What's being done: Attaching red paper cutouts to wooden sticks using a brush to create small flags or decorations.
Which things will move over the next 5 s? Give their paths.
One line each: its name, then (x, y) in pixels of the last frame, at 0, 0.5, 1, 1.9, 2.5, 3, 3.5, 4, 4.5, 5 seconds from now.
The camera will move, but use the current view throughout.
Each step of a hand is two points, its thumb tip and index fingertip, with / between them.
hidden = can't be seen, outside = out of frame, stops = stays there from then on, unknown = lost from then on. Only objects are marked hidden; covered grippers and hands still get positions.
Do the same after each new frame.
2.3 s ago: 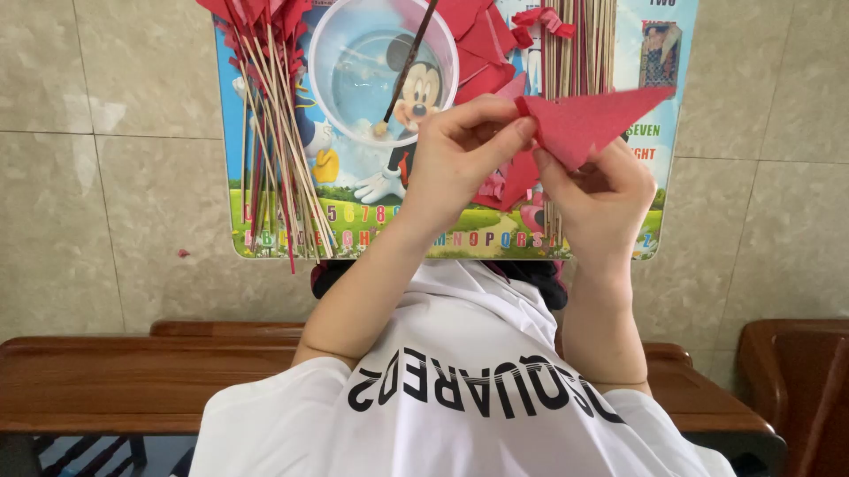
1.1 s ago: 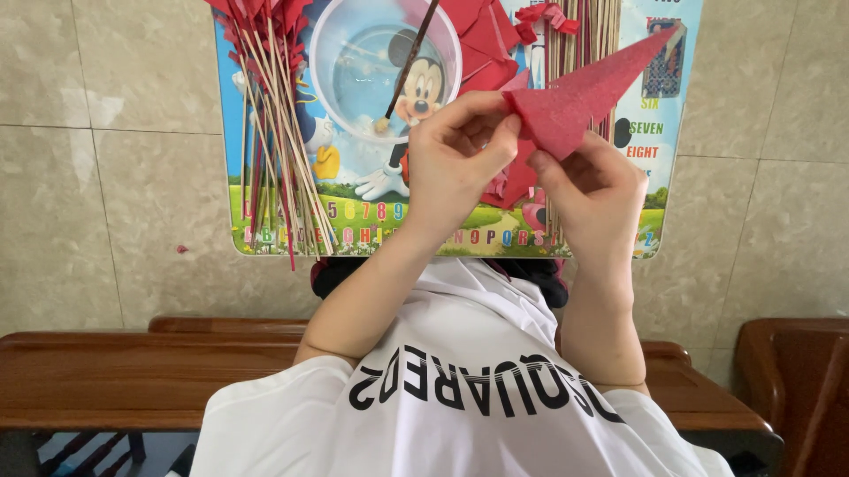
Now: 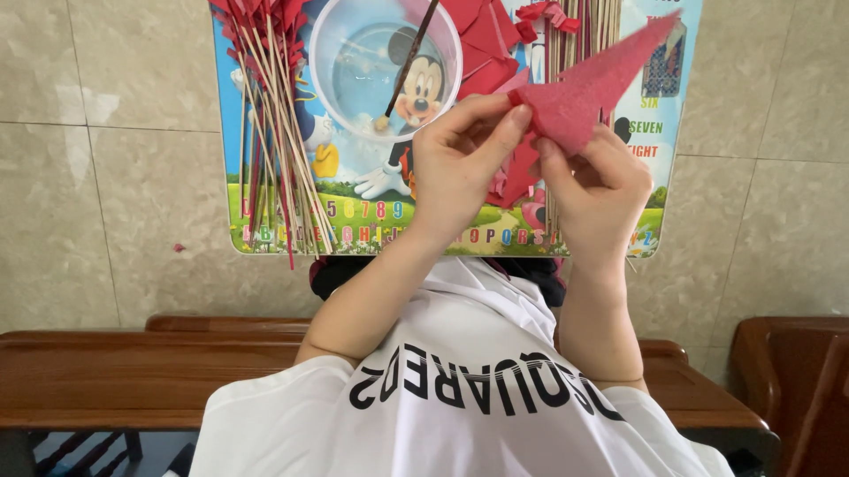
red paper flag on a stick: (581, 95) (562, 136) (537, 169) (564, 141) (550, 145) (547, 125) (547, 119) (550, 115) (529, 100) (512, 60)
left hand: (517, 119)/(520, 105) (513, 124)/(521, 99) (512, 150)/(518, 135) (524, 137)/(522, 134) (503, 134)/(515, 117) (495, 121)/(501, 119) (492, 136)/(493, 124) (512, 153)/(518, 136) (492, 143)/(492, 126) (484, 127)/(481, 117)
right hand: (544, 146)/(546, 127) (546, 147)/(550, 127) (557, 188)/(568, 160) (574, 202)/(586, 183) (558, 196)/(559, 178) (554, 194)/(566, 187) (550, 191)/(554, 190) (551, 183)/(552, 179) (546, 182)/(547, 177) (539, 189)/(537, 176)

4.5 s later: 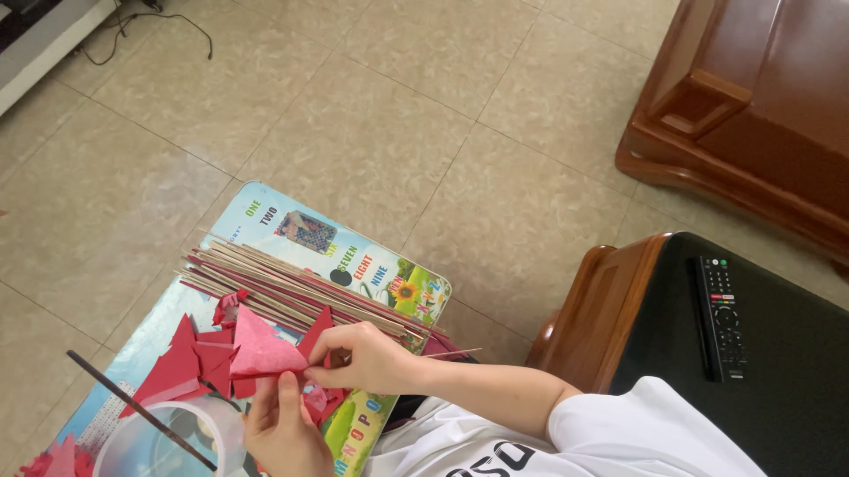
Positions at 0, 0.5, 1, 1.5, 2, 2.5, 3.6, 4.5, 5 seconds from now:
red paper flag on a stick: (261, 350) (219, 358) (224, 358) (217, 362) (131, 425) outside outside hidden hidden
left hand: (286, 379)/(278, 368) (264, 387)/(259, 381) (277, 381)/(280, 375) (274, 383)/(280, 375) (231, 463)/(226, 464) outside outside outside/(261, 470) (328, 436)/(301, 421)
right hand: (313, 381)/(316, 371) (317, 386)/(310, 378) (317, 385)/(316, 379) (312, 386)/(312, 381) (327, 402)/(312, 391) (379, 326)/(373, 333) (373, 330)/(366, 333) (363, 301)/(365, 291) (364, 296)/(370, 288)

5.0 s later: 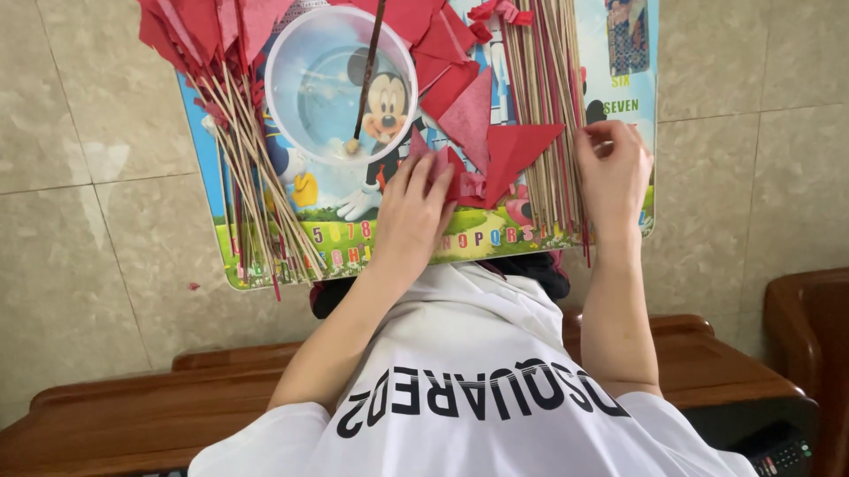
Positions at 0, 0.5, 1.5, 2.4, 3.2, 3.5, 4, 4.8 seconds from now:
red triangular paper cutout: (515, 154) (515, 154) (524, 110) (550, 166) (511, 154) (470, 147) (475, 114) (474, 111)
pinkish-red triangular paper cutout: hidden hidden (500, 137) (471, 146) stops
left hand: (450, 202)/(449, 169) (439, 197)/(440, 166) (446, 193)/(442, 165) (455, 182)/(451, 151) (465, 180)/(455, 148) (425, 163)/(421, 146) (447, 164)/(445, 126) (459, 178)/(465, 150)
right hand: (582, 132)/(590, 131) (565, 138)/(574, 131) (556, 129)/(556, 119) (586, 160)/(586, 149) (531, 173)/(542, 163) (495, 191)/(510, 157) (544, 142)/(547, 141) (535, 140)/(542, 138)

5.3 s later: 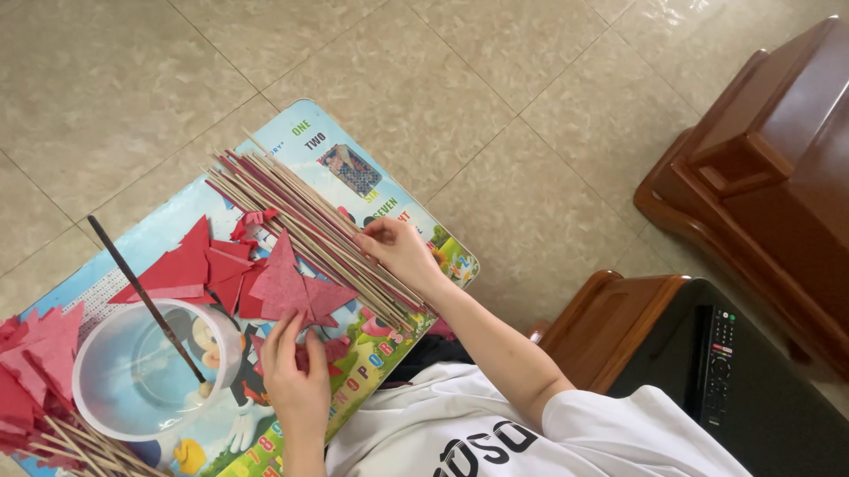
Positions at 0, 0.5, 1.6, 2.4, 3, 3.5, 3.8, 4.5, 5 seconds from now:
thin wooden stick with red end: (348, 233) (307, 239) (154, 410) (202, 393) (216, 417) (182, 430) (188, 436) (141, 428) (370, 206)
dark-handled glue brush: (149, 302) (149, 302) (180, 313) (244, 315) (203, 316) (194, 322) (171, 322) stops
left hand: (312, 334)/(299, 314) (299, 333)/(288, 315) (157, 424)/(158, 412) (188, 400)/(194, 385) (212, 425)/(213, 413) (184, 443)/(183, 432) (195, 453)/(182, 452) (163, 448)/(149, 441) (329, 295)/(316, 284)
right hand: (357, 241)/(362, 240) (351, 265)/(345, 268) (165, 309)/(167, 298) (286, 276)/(269, 283) (246, 265)/(228, 271) (240, 284)/(232, 269) (269, 287)/(259, 276) (274, 333)/(258, 335) (374, 251)/(376, 255)

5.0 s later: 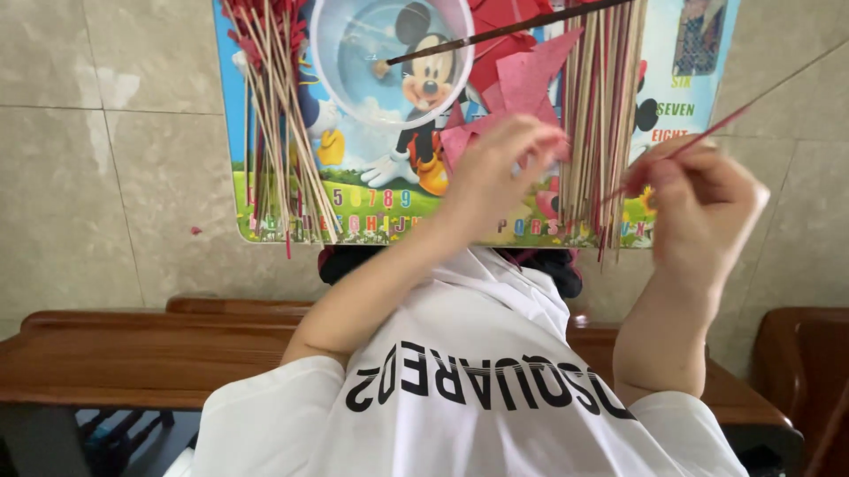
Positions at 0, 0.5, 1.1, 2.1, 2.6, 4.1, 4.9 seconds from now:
red triangular paper cutout: (533, 76) (552, 94) (630, 54) (643, 57) (643, 62) (634, 67) (617, 75)
thin wooden stick with red end: (716, 127) (739, 196) (617, 162) (598, 156) (595, 156) (591, 162) (578, 163)
left hand: (558, 158)/(559, 137) (536, 101)/(547, 59) (568, 75)/(574, 21) (570, 79)/(587, 49) (572, 84)/(583, 60) (566, 94)/(582, 75) (567, 98)/(571, 81)
right hand: (655, 167)/(648, 172) (773, 176)/(761, 190) (625, 192)/(624, 189) (604, 182)/(602, 178) (601, 180)/(600, 180) (596, 169)/(599, 175) (581, 171)/(578, 162)

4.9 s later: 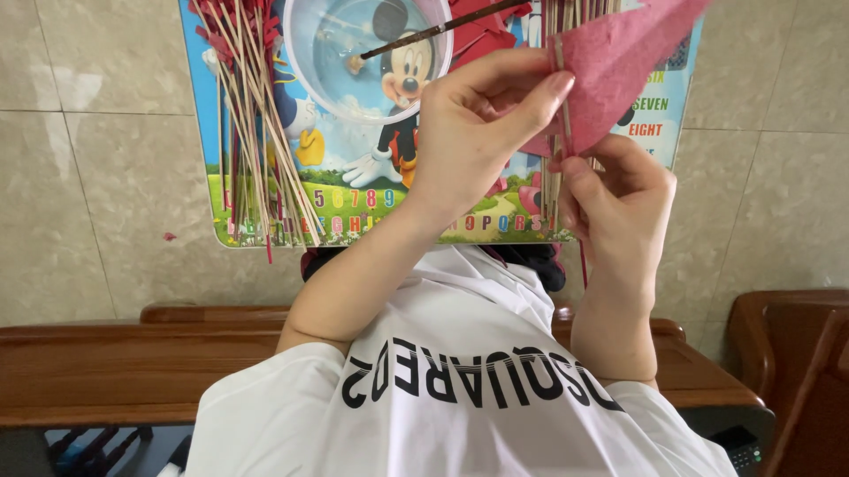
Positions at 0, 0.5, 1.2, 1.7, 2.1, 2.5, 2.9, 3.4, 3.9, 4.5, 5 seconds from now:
red triangular paper cutout: (610, 66) (620, 70) (628, 92) (617, 87) (646, 95) (655, 104) (634, 75) (627, 68) (563, 50) (581, 59) (574, 76)
thin wooden stick with red end: (570, 156) (565, 155) (560, 171) (560, 161) (571, 120) (579, 118) (588, 140) (577, 116) (581, 132) (575, 142) (564, 159)
left hand: (559, 91)/(563, 72) (527, 78)/(556, 41) (543, 110)/(566, 85) (541, 98)/(546, 84) (561, 118)/(563, 103) (565, 124)/(569, 105) (557, 105)/(560, 92) (543, 94)/(548, 81) (525, 80)/(525, 64) (522, 84)/(524, 83) (527, 99)/(530, 73)
right hand: (573, 164)/(570, 155) (568, 160)/(576, 157) (567, 180)/(570, 178) (564, 166)/(553, 145) (563, 123)/(589, 97) (573, 126)/(598, 109) (572, 129)/(597, 99) (578, 124)/(598, 107) (573, 133)/(596, 139) (563, 134)/(588, 148) (565, 175)/(574, 132)

